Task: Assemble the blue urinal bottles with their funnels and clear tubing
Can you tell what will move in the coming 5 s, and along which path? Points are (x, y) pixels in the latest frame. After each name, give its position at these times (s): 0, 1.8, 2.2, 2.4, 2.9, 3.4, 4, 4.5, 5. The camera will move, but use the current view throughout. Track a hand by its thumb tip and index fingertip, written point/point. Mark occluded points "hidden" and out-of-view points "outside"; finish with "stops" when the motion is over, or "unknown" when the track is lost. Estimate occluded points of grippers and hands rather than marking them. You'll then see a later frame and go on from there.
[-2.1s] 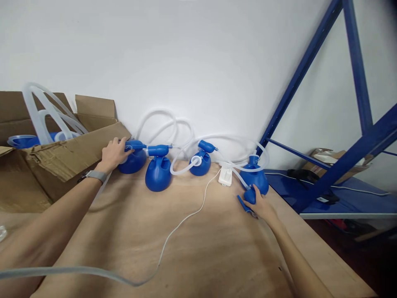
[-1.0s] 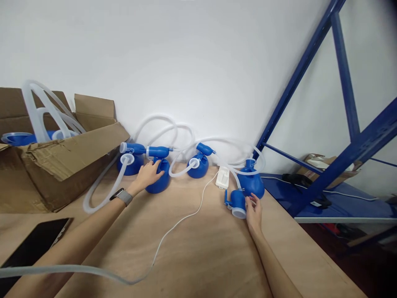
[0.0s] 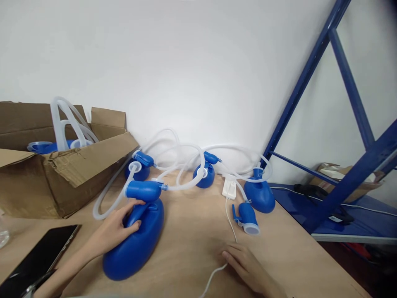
blue urinal bottle: (135, 239) hidden (168, 287) (158, 286) (172, 223) (171, 223) (174, 229) (170, 243) (170, 246)
narrow blue funnel: (144, 190) hidden (181, 267) (184, 231) (191, 196) (189, 193) (198, 196) (189, 204) (188, 204)
clear tubing with white cap: (195, 151) hidden (287, 216) (298, 204) (287, 197) (276, 182) (274, 183) (277, 181) (270, 182)
translucent lid with ring: (126, 190) hidden (168, 229) (173, 208) (187, 181) (184, 181) (187, 186) (178, 192) (171, 197)
right hand: (223, 250)/(222, 263) (238, 251)/(231, 218) (233, 238)/(232, 213) (237, 251)/(229, 234) (212, 219)/(209, 212) (185, 208)/(183, 189) (198, 206)/(197, 186) (186, 216)/(187, 191) (188, 215)/(187, 193)

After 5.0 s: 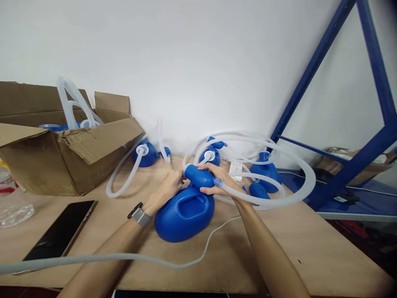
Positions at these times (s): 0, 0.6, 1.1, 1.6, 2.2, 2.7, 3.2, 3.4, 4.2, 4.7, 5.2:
blue urinal bottle: (184, 215) (190, 215) (194, 222) (196, 221) (180, 214) (180, 214) (186, 222) stops
narrow blue funnel: (200, 177) (202, 172) (206, 176) (208, 177) (192, 176) (193, 177) (172, 151) (177, 150) (189, 153) (188, 150) (192, 149)
clear tubing with white cap: (285, 151) (267, 139) (273, 137) (282, 138) (286, 142) (281, 141) (248, 130) (251, 135) (261, 133) (268, 128) (260, 141)
translucent lid with ring: (182, 175) (175, 180) (186, 171) (179, 180) (183, 182) stops
right hand: (200, 189)/(197, 169) (206, 187)/(198, 166) (214, 195)/(199, 171) (214, 196)/(198, 170) (201, 197)/(188, 167) (203, 202)/(188, 165) (201, 181)/(193, 159) (207, 158)/(207, 169) (208, 158)/(203, 163) (211, 165)/(207, 143) (201, 160)/(215, 168)

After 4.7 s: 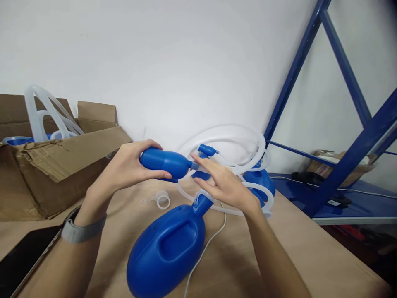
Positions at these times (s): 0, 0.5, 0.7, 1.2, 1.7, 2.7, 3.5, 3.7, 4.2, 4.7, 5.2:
blue urinal bottle: (166, 249) (166, 249) (166, 249) (166, 249) (166, 249) (163, 247) (168, 229) stops
narrow blue funnel: (166, 163) (169, 162) (170, 162) (173, 164) (157, 179) (135, 200) (137, 197) stops
clear tubing with white cap: (248, 137) (241, 151) (245, 151) (241, 154) (229, 153) (221, 157) (221, 157) (225, 161) stops
left hand: (169, 172)/(159, 153) (177, 166)/(163, 149) (179, 166)/(163, 150) (183, 159)/(162, 153) unknown
right hand: (196, 177)/(191, 153) (185, 173)/(201, 180) (185, 173)/(202, 180) (187, 170)/(204, 176) (215, 176)/(216, 178) (203, 193)/(202, 186) unknown

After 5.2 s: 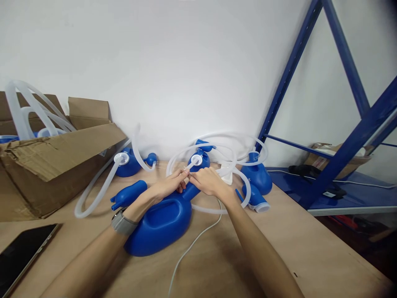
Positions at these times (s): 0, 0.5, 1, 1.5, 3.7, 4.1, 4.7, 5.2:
blue urinal bottle: (159, 223) (158, 226) (143, 224) (143, 224) (149, 224) (150, 224) (147, 225) (147, 226)
narrow blue funnel: (129, 194) (129, 194) (129, 194) (129, 194) (131, 193) (133, 187) (174, 167) (212, 184)
clear tubing with white cap: (217, 157) (220, 165) (217, 173) (212, 175) (215, 217) stops
left hand: (191, 169)/(190, 178) (192, 195)/(191, 182) (177, 199)/(180, 185) (176, 202)/(181, 187) (134, 200)/(138, 184) (140, 190)/(144, 172) (178, 182)/(181, 150) (158, 218)/(169, 196)
right hand: (192, 175)/(195, 181) (199, 175)/(196, 174) (176, 192)/(183, 190) (172, 186)/(185, 191) (188, 205)/(180, 190) (183, 193)/(177, 174) (180, 178)/(182, 144) (209, 184)/(204, 165)

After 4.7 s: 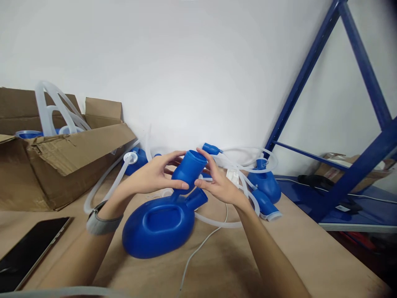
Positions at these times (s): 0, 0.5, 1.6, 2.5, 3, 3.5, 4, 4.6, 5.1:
blue urinal bottle: (159, 226) (156, 227) (154, 225) (164, 227) (165, 233) (162, 228) (157, 222) (153, 219) (151, 219)
narrow blue funnel: (189, 171) (221, 189) (218, 200) stops
translucent lid with ring: (166, 193) hidden (161, 188) (168, 193) (174, 190) (183, 185) (196, 178) (194, 191) (188, 186)
left hand: (190, 185)/(192, 153) (167, 219)/(177, 198) (152, 189)/(153, 188) (167, 198)/(170, 191) unknown
right hand: (192, 181)/(194, 147) (217, 189)/(212, 170) (203, 191)/(198, 179) (206, 194)/(195, 181) (207, 197)/(192, 189) (205, 193)/(199, 196) (196, 181)/(187, 163) (184, 201)/(179, 181) (176, 199)/(174, 178)

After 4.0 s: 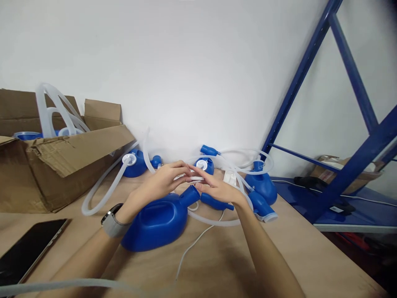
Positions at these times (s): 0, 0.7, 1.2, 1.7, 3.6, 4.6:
blue urinal bottle: (155, 223) (151, 220) (149, 220) (152, 218) (154, 216) (154, 210)
translucent lid with ring: (194, 180) (192, 193) (187, 188) (186, 189) (186, 195) (192, 193)
left hand: (191, 177)/(193, 179) (171, 213)/(176, 195) (170, 216)/(178, 191) (172, 216)/(175, 200) (168, 189)/(173, 181) (173, 203)/(185, 179)
right hand: (194, 182)/(186, 164) (182, 202)/(177, 183) (174, 200)/(173, 180) (176, 196)/(170, 180) (173, 203)/(184, 181) (194, 199)/(186, 180)

